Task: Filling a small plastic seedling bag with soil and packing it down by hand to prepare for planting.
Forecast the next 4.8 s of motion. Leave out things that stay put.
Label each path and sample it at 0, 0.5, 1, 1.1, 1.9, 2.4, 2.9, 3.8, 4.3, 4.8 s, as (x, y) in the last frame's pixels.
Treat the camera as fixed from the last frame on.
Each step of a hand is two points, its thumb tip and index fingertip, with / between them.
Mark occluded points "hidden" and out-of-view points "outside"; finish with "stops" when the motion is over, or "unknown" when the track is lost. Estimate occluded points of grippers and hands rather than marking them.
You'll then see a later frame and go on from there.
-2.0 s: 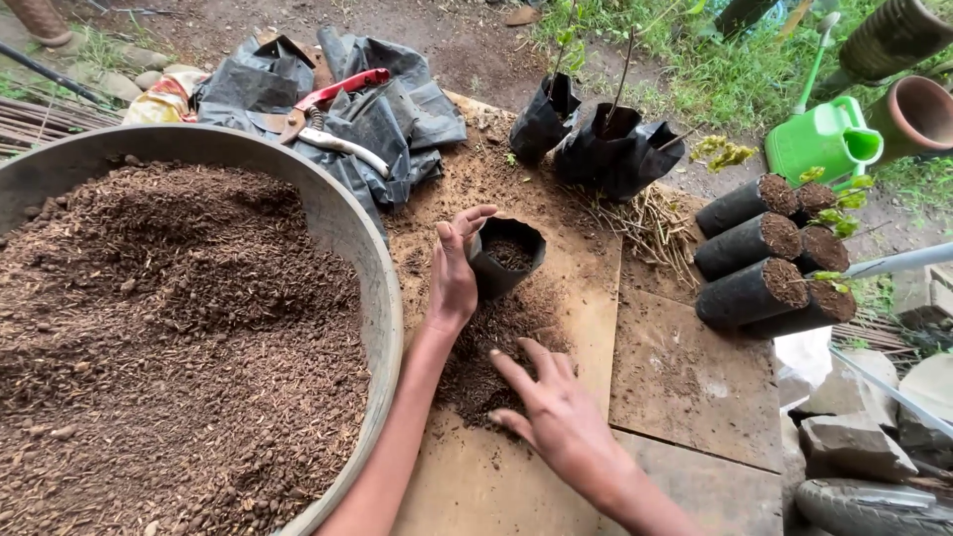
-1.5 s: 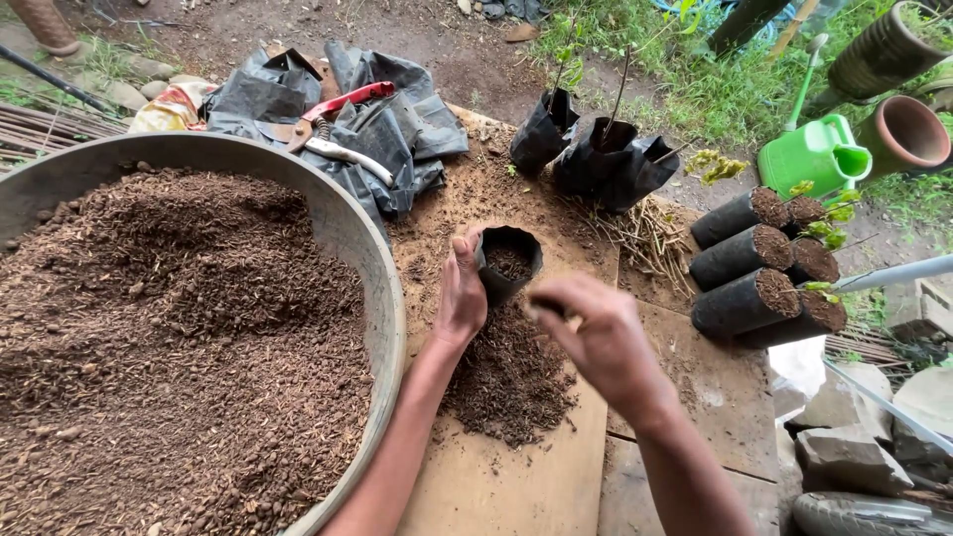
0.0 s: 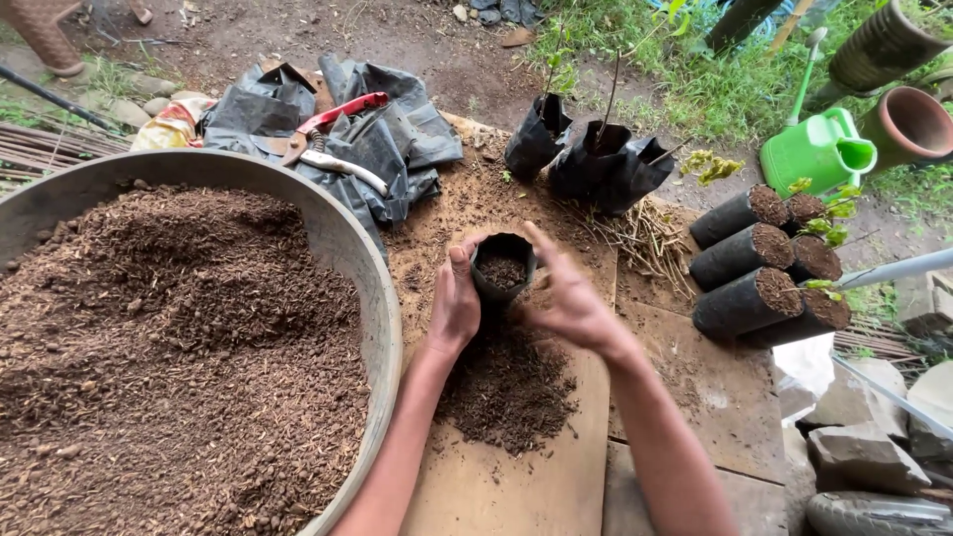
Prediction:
left hand: (451, 247)/(505, 237) (448, 246)/(509, 237) (444, 247)/(506, 237) (445, 249)/(504, 236) (443, 253)/(500, 235) (437, 251)/(502, 226) (438, 242)/(506, 230) (517, 300)/(487, 216) (524, 307)/(490, 214) (524, 311)/(486, 210)
right hand: (511, 318)/(524, 218) (606, 249)/(614, 249) (573, 254)/(577, 255) (562, 261)/(572, 254) (521, 367)/(502, 348) (521, 253)/(509, 236) (489, 392)/(475, 380) (521, 431)/(522, 357) (514, 400)/(501, 382) (544, 261)/(532, 239)

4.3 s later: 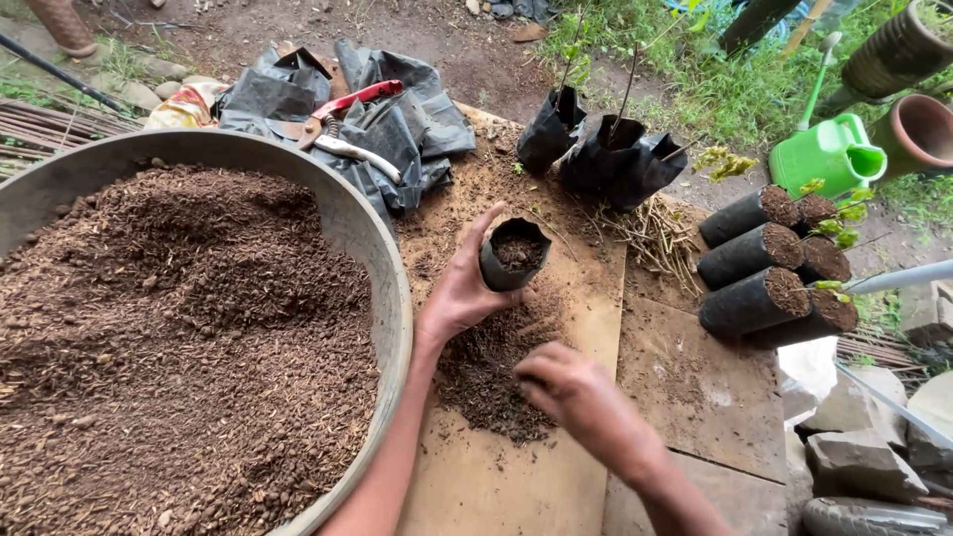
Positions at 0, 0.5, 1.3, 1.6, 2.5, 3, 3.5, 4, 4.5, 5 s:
left hand: (534, 300)/(502, 207) (534, 304)/(498, 203) (462, 243)/(502, 216) (452, 237)/(506, 222) (463, 234)/(524, 218) (463, 234)/(523, 222) (463, 239)/(508, 219) (455, 244)/(507, 223) (446, 236)/(514, 225) (433, 237)/(501, 219)
right hand: (521, 391)/(509, 373) (557, 254)/(545, 231) (518, 391)/(494, 373) (538, 336)/(522, 323) (542, 280)/(507, 242) (566, 285)/(547, 262) (516, 416)/(519, 371) (521, 418)/(511, 400) (520, 259)/(509, 250) (492, 426)/(466, 412)

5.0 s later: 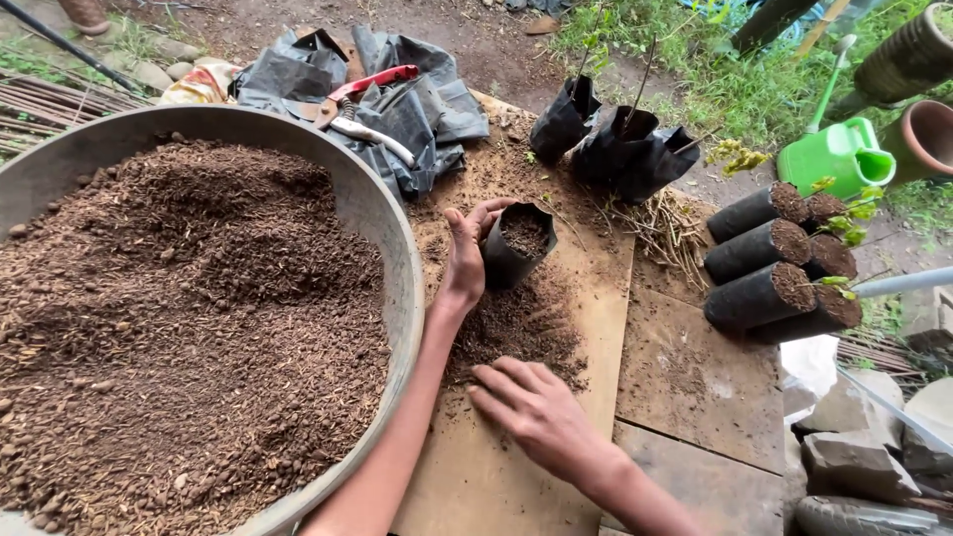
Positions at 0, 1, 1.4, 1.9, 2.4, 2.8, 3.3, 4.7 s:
left hand: (450, 216)/(515, 203) (462, 219)/(523, 211) (469, 218)/(535, 212) (455, 212)/(528, 202) (442, 216)/(507, 203) (420, 204)/(490, 194) (470, 213)/(541, 208) (466, 216)/(542, 212)
right hand: (501, 404)/(475, 390) (555, 285)/(543, 272) (561, 239)/(533, 214) (560, 278)/(543, 260) (532, 365)/(523, 343) (474, 362)/(472, 353) (505, 400)/(490, 338) (541, 221)/(531, 205)

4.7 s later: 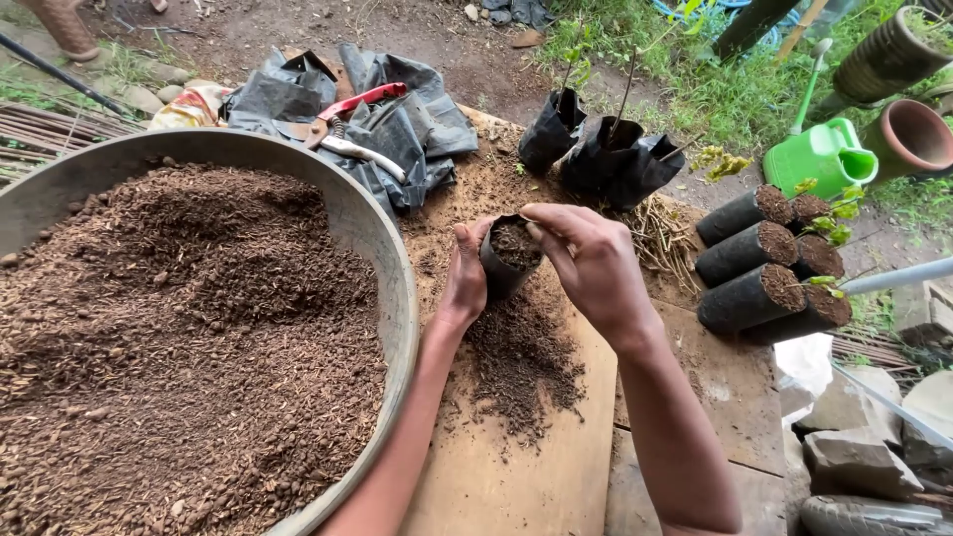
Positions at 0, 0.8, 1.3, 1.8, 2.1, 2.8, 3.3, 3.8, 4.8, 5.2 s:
left hand: (458, 229)/(533, 222) (456, 236)/(516, 221) (450, 233)/(504, 223) (464, 226)/(529, 211) (461, 225)/(526, 216) (442, 227)/(504, 215) (457, 234)/(532, 218) (446, 228)/(515, 208) (460, 237)/(518, 221) (459, 235)/(523, 221)
right hand: (532, 232)/(522, 216) (580, 276)/(569, 247) (535, 343)/(523, 329) (554, 249)/(539, 225) (517, 279)/(511, 232) (507, 369)/(501, 342) (538, 250)/(526, 232) (557, 283)/(552, 259) (523, 366)/(515, 359) (547, 234)/(532, 214)

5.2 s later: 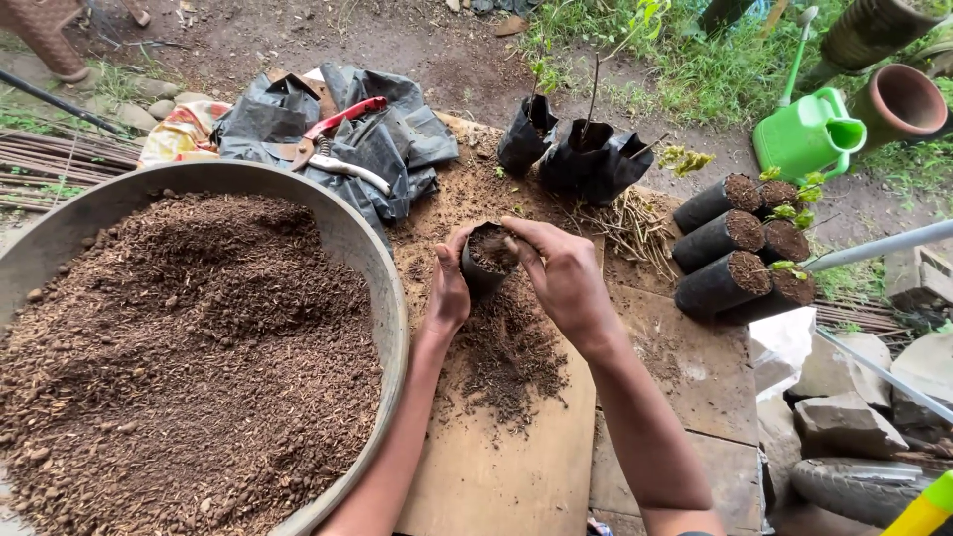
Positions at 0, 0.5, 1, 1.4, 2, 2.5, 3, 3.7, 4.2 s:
left hand: (436, 248)/(497, 228) (427, 245)/(480, 234) (417, 244)/(469, 222) (504, 354)/(498, 302) (461, 398)/(476, 321) (455, 283)/(458, 240) (445, 252)/(487, 225) (433, 248)/(495, 226) (433, 255)/(488, 220)
right hand: (514, 245)/(500, 227) (483, 287)/(488, 241) (490, 349)/(507, 302) (530, 320)/(524, 288) (455, 402)/(440, 362) (482, 372)/(474, 338) (495, 358)/(497, 315) (502, 249)/(492, 235) (496, 305)/(492, 267)

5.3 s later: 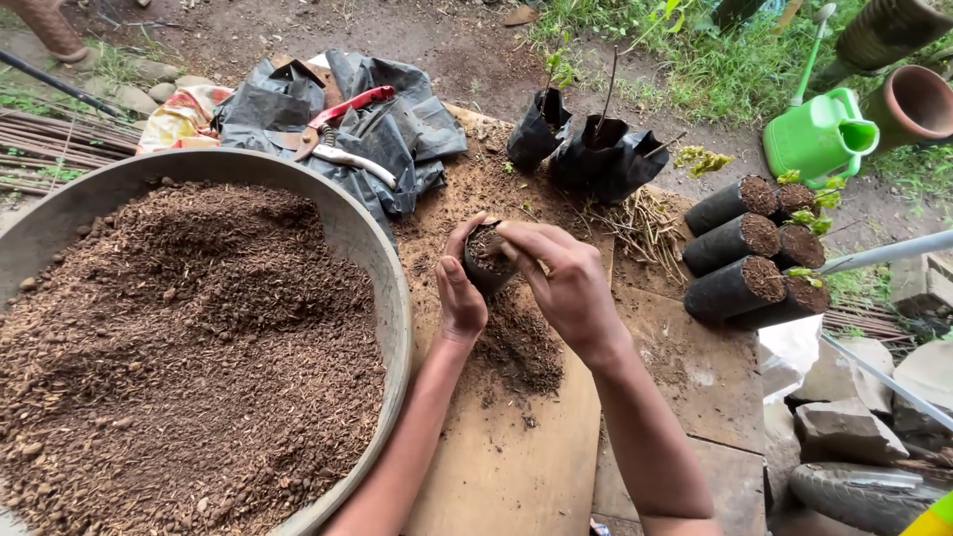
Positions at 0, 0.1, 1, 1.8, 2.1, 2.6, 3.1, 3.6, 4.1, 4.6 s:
thin plant cutting with small green leaves: hidden hidden (543, 227) (507, 203) (498, 215) (494, 229) stops
left hand: (438, 261)/(490, 216) (435, 262)/(487, 216) (432, 250)/(490, 225) (441, 248)/(493, 222) (443, 248)/(490, 223) (459, 251)/(485, 221) (433, 241)/(481, 216) (434, 241)/(494, 224) (423, 245)/(481, 219) (438, 253)/(474, 227)
right hand: (508, 250)/(496, 233) (515, 237)/(497, 215) (545, 240)/(559, 240) (506, 229)/(506, 221) (500, 235)/(499, 230) (500, 248)/(499, 246) (529, 330)/(528, 292) (521, 348)/(509, 342) (538, 284)/(529, 265) (521, 373)/(512, 358)

